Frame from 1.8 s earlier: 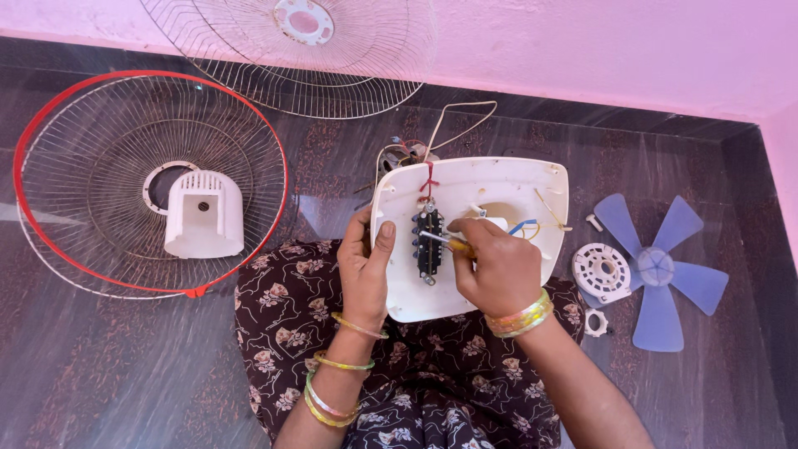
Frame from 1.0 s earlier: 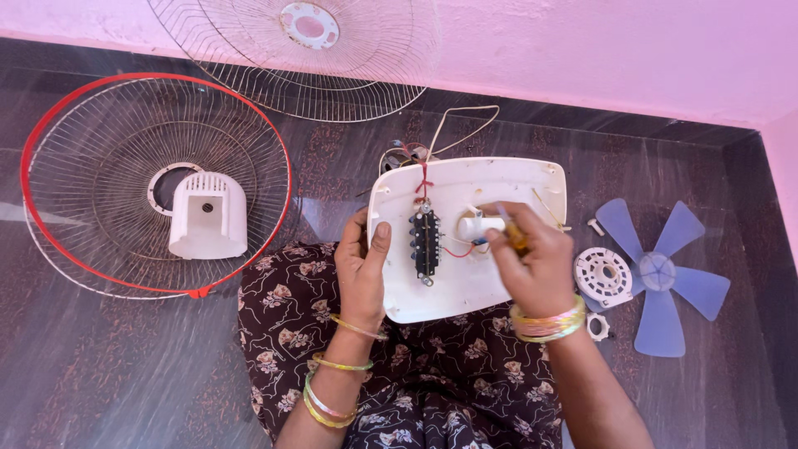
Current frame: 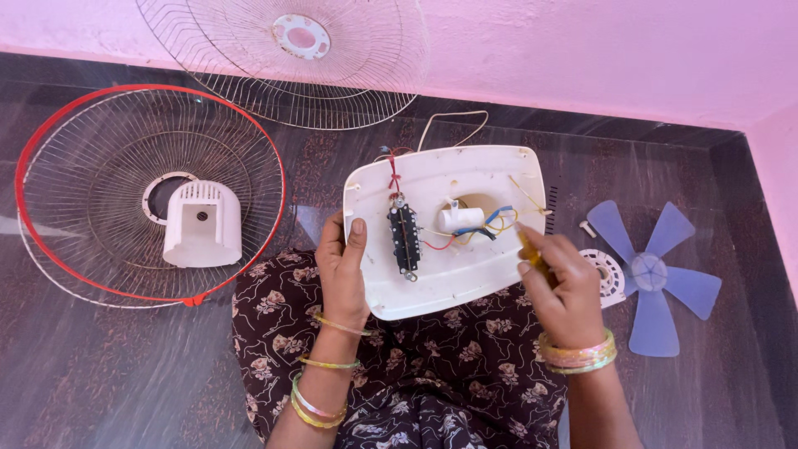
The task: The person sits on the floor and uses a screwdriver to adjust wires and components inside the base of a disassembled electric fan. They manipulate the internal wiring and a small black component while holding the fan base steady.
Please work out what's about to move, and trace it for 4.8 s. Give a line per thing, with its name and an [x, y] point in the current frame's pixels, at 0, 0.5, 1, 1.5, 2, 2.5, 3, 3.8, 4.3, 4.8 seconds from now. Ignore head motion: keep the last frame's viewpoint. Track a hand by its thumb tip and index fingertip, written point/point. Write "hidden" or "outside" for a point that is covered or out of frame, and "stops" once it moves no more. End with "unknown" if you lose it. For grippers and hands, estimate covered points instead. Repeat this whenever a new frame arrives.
yellow-handled screwdriver: [530, 251] [541, 277] [527, 256] [514, 227] [513, 210] [516, 216] [555, 223] [558, 212] [519, 187] [551, 195]
left hand: [358, 221]/[363, 212] [356, 223]/[361, 211] [359, 219]/[365, 212] [365, 216]/[370, 208] [365, 215]/[370, 206] [362, 214]/[367, 205] [361, 215]/[365, 207] [358, 215]/[362, 205] [358, 215]/[363, 203] [352, 206]/[361, 193]
right hand: [525, 266]/[524, 229] [514, 277]/[513, 270] [510, 250]/[514, 228] [501, 225]/[506, 215] [496, 214]/[503, 204] [496, 221]/[499, 208] [533, 227]/[533, 213] [535, 218]/[534, 202] [523, 197]/[519, 175] [522, 204]/[523, 193]

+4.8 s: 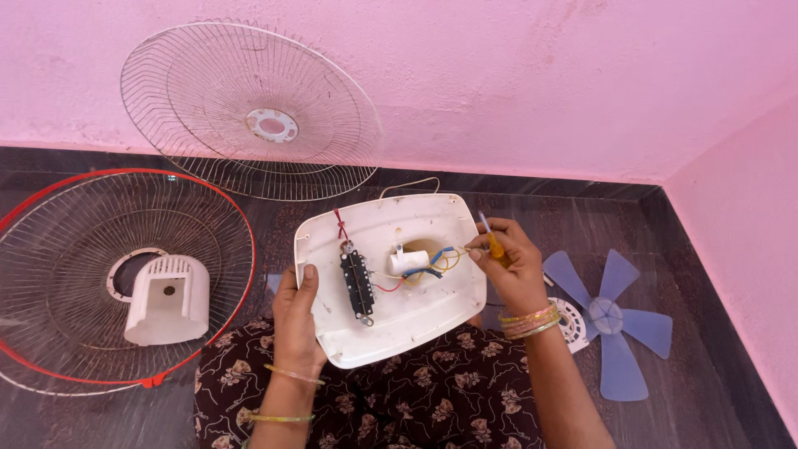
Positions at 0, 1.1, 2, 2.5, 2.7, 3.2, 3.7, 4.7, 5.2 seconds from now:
white fan base with wiring and motor stand: [391, 278] [372, 273] [361, 279] [361, 277] [356, 274] [356, 276] [357, 281] [373, 337] [381, 328]
yellow-handled screwdriver: [494, 243] [461, 245] [454, 254] [456, 257] [456, 269] [455, 272] [458, 272] [475, 337] [471, 344]
left hand: [311, 266]/[321, 254] [375, 288]/[368, 248] [400, 277]/[397, 261] [396, 272]/[402, 257] [390, 268]/[394, 259] [388, 266]/[393, 262] [385, 265]/[389, 256] [401, 335]/[408, 321] [406, 336]/[418, 323]
right hand: [470, 253]/[470, 243] [451, 244]/[453, 235] [439, 251]/[440, 240] [439, 253]/[440, 242] [431, 262]/[433, 252] [430, 264]/[432, 255] [433, 265]/[437, 256] [446, 318]/[449, 308] [447, 320]/[453, 315]

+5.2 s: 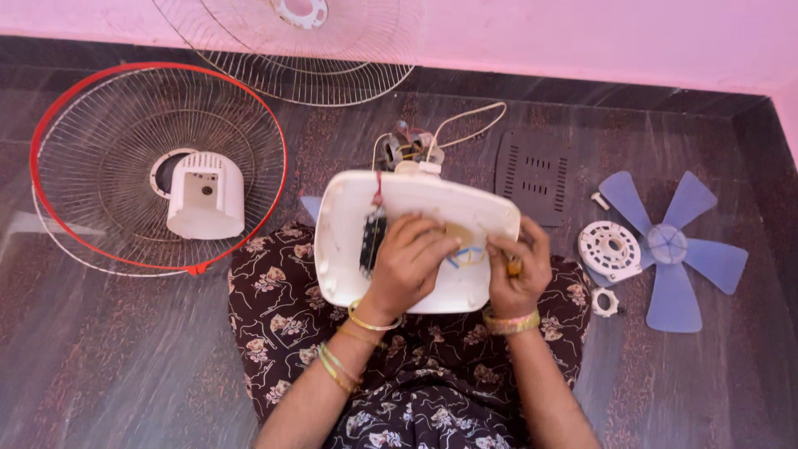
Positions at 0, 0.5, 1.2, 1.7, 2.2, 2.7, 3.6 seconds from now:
white fan base with wiring and motor stand: [415, 243] [402, 254] [425, 236] [430, 232] stops
yellow-handled screwdriver: [514, 266] [496, 273] [501, 256] [516, 273] [494, 293] [552, 221] [554, 223]
left hand: [442, 253]/[456, 239] [427, 261]/[437, 252] [445, 248]/[453, 235] [453, 249]/[459, 238] [453, 249]/[457, 241] [448, 250]/[451, 244] [445, 257]/[448, 250]
right hand: [487, 241]/[495, 236] [473, 249]/[475, 248] [478, 249]/[480, 242] [498, 260]/[501, 251] [494, 304]/[491, 292] [550, 228]/[553, 222] [500, 258]/[498, 245]

